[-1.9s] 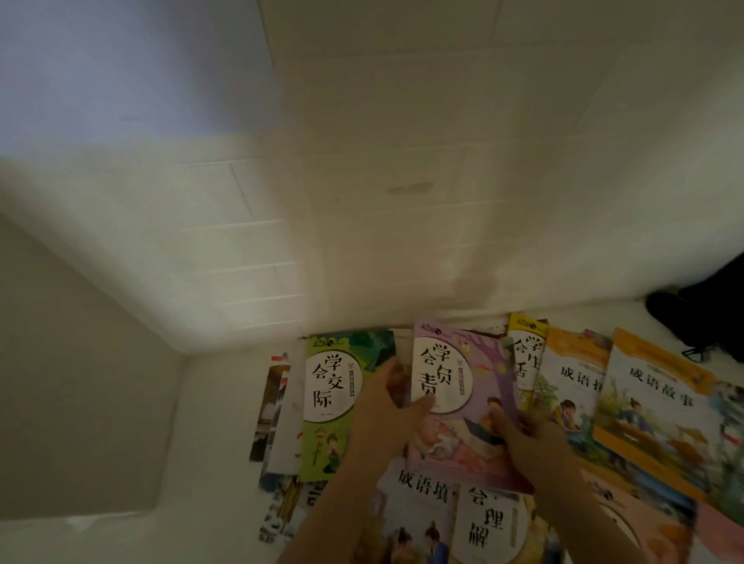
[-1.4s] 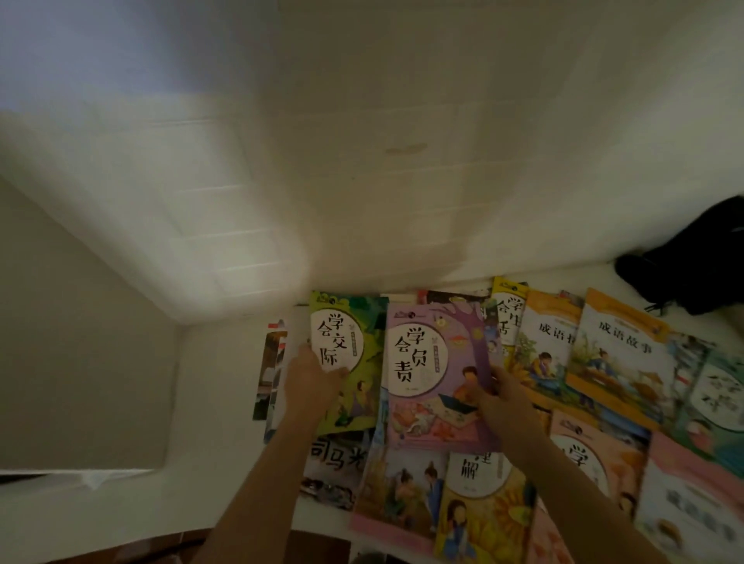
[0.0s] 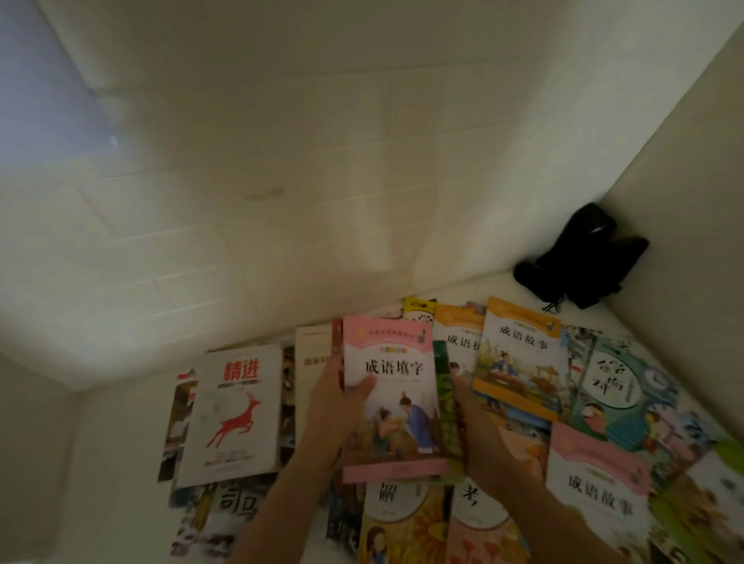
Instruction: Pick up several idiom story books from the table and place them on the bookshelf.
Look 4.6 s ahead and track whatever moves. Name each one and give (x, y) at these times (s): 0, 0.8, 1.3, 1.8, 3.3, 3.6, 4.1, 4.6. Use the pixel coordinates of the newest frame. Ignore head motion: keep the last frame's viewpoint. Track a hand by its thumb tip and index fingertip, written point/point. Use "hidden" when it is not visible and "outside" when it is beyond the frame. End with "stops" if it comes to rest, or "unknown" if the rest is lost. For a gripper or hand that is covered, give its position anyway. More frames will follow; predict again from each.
green book (学会交际): (446, 407) (584, 346) (508, 324) (517, 344) hidden hidden hidden hidden
pink idiom crossword book (成语填字): (392, 398) (547, 351) (483, 338) (492, 339) (513, 298) (506, 296) (513, 298) (566, 275)
blue idiom book (成语接龙): hidden hidden (530, 349) (530, 359) (531, 366) (530, 365) (504, 369) hidden
teal book (学会面对): (622, 398) (622, 398) (622, 398) (622, 398) (648, 359) (628, 373) (559, 363) (546, 335)
left hand: (369, 376)/(355, 355) (522, 348)/(479, 333) (459, 337)/(447, 325) (469, 341)/(445, 325) (532, 358)/(516, 341) (531, 359)/(511, 341) (530, 314)/(504, 334) (540, 347)/(529, 315)
right hand: (446, 377)/(416, 405) (547, 369)/(554, 389) (495, 359)/(513, 359) (537, 357)/(541, 354) (681, 345)/(686, 336) (663, 358)/(665, 346) (592, 346)/(590, 338) (575, 344)/(589, 311)

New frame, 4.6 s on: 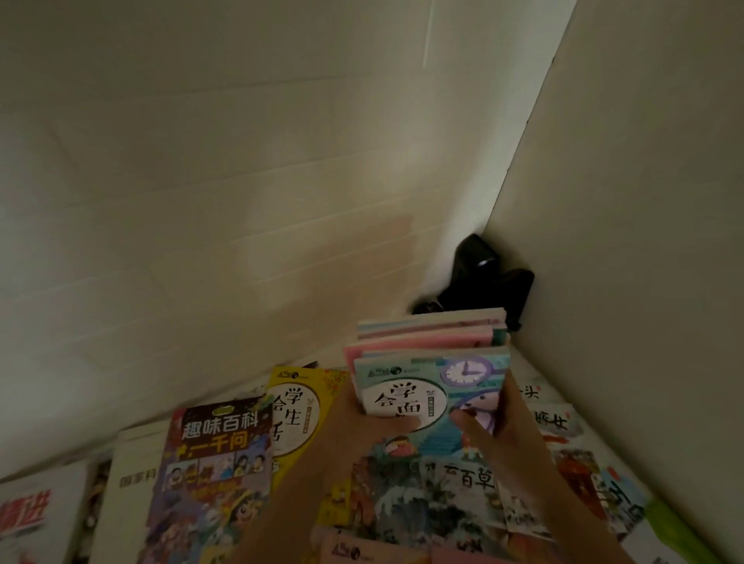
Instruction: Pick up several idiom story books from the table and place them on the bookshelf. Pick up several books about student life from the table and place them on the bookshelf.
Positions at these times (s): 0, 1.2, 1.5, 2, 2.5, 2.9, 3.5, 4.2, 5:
teal book (学会面对): (430, 401) outside hidden hidden hidden hidden hidden hidden hidden
left hand: (410, 427)/(401, 384) (68, 445)/(55, 346) unknown
right hand: (451, 418)/(472, 367) (178, 455)/(204, 391) unknown

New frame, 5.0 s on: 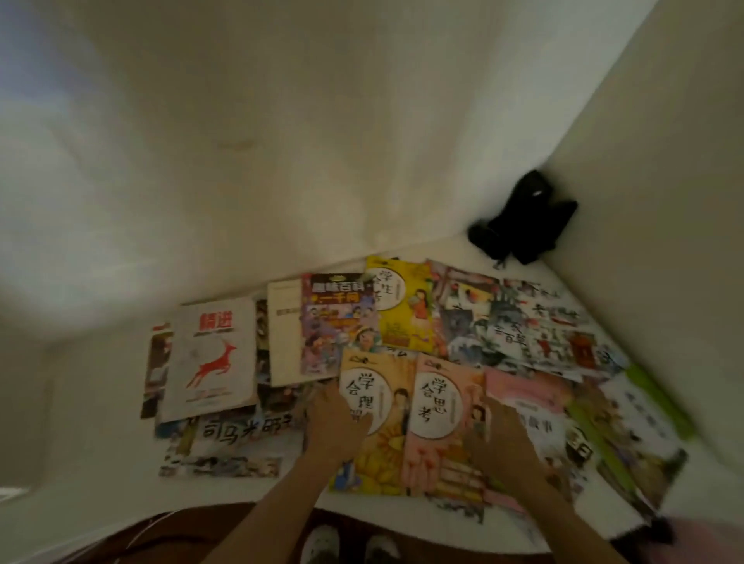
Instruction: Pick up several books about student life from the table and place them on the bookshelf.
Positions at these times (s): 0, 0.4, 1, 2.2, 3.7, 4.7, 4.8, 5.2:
sunflower book (学会理解): (374, 421) (454, 382) (494, 427) (492, 388) (345, 322) (354, 271) (356, 271) hidden
pink idiom story book (成语故事): (531, 430) (532, 437) (511, 436) (475, 319) hidden hidden hidden hidden
cream paperback book: (286, 331) (286, 331) (286, 331) (286, 331) (289, 330) (358, 325) (355, 325) hidden
yellow book (学会生活): (402, 305) (402, 305) (402, 305) (402, 305) (404, 298) (450, 268) (427, 280) (340, 313)
left hand: (372, 406)/(334, 377) (377, 370)/(348, 343) (424, 416)/(393, 388) (436, 367)/(420, 340) (294, 329)/(270, 325) (327, 311)/(325, 312) (320, 313)/(321, 317) (312, 303)/(312, 308)
right hand: (454, 421)/(472, 400) (473, 447)/(506, 413) (507, 449)/(538, 422) (485, 382)/(506, 366) (401, 326)/(434, 302) (470, 258)/(473, 257) (446, 272)/(448, 269) (359, 310)/(376, 314)

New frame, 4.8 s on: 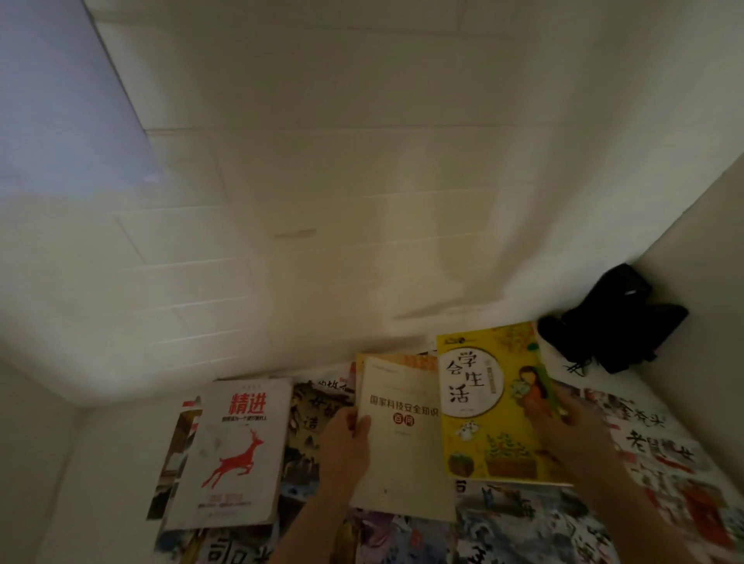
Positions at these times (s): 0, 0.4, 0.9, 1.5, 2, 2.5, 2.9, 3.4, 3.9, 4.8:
yellow book (学会生活): (500, 402) (388, 423) (404, 417) (405, 419) (404, 355) (414, 357) (412, 349) (433, 390) (433, 365) hidden
white book with red deer (精进): (232, 454) (232, 454) (237, 453) (252, 443) (410, 427) (407, 429) (407, 443) (422, 431) (424, 422) hidden
left hand: (362, 413)/(362, 416) (355, 401)/(354, 403) (236, 432)/(213, 411) (238, 440)/(207, 439) (387, 414)/(373, 401) (393, 432)/(372, 415) (399, 438)/(366, 389) (396, 442)/(373, 376) (399, 443)/(381, 384) unknown
right hand: (524, 391)/(525, 386) (408, 419)/(427, 421) (425, 437)/(452, 413) (426, 440)/(447, 417) (460, 401)/(445, 426) (403, 429)/(413, 429) (423, 449)/(432, 414) (420, 450)/(446, 408) (426, 445)/(448, 409) unknown

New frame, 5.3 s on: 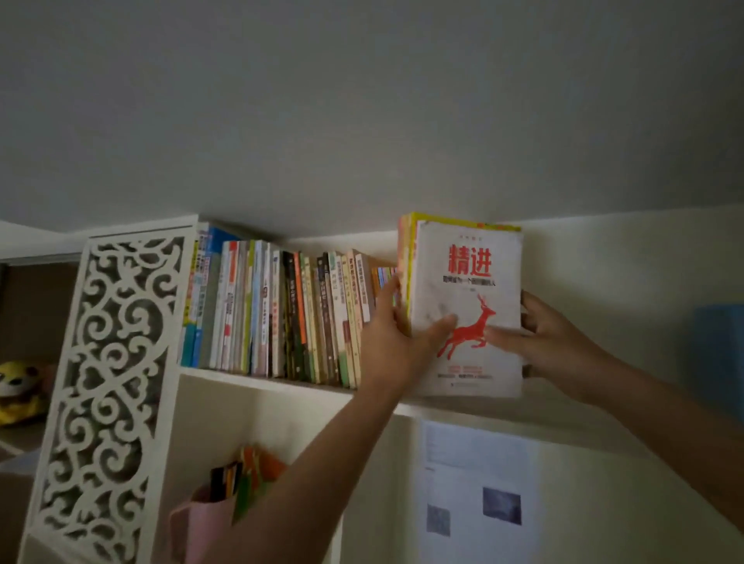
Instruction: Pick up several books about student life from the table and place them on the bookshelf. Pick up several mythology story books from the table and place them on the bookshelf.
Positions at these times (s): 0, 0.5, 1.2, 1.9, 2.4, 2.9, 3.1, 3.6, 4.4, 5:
yellow book (学会生活): (413, 262) (440, 327) (439, 334) (447, 369) hidden hidden hidden hidden hidden hidden
white book with red deer (精进): (465, 309) (475, 335) (454, 336) (471, 372) hidden hidden hidden hidden hidden hidden
left hand: (454, 317)/(415, 278) (450, 385)/(421, 310) (435, 370)/(420, 302) outside outside outside outside outside outside outside
right hand: (483, 331)/(485, 294) (484, 352)/(474, 323) (431, 367)/(445, 296) outside outside outside outside outside outside outside

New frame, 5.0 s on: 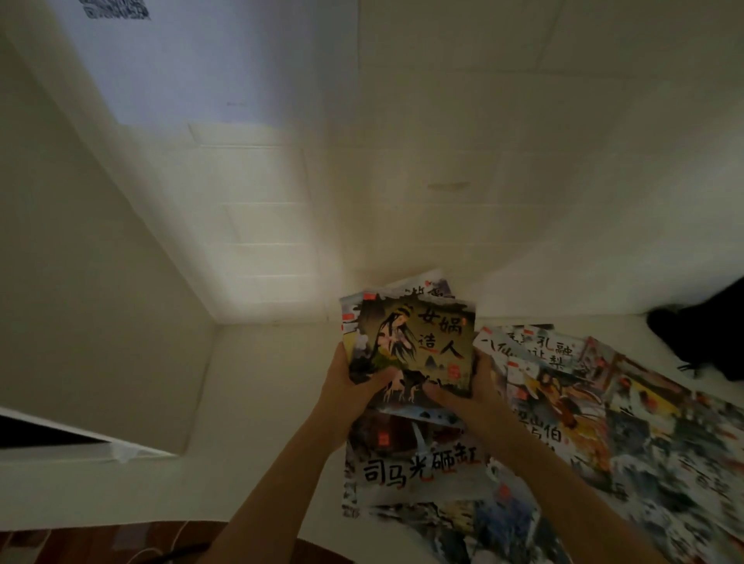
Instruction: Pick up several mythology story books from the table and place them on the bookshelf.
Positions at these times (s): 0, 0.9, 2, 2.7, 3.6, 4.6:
bunch of mythology books (女娲造人 cover): (412, 355) (392, 369) (358, 361) (345, 392) stops
bunch of mythology books (梁山伯与祝英台 cover): (558, 421) (558, 421) (558, 421) (558, 421) (535, 416) (472, 416)
left hand: (394, 371)/(377, 350) (375, 390)/(366, 369) (333, 379)/(315, 345) (466, 395)/(441, 357) (495, 399)/(456, 363) (434, 412)/(414, 373)
right hand: (423, 390)/(449, 348) (450, 410)/(464, 356) (375, 374)/(398, 328) (522, 425)/(523, 409) (538, 466)/(554, 439) (653, 405)/(665, 396)

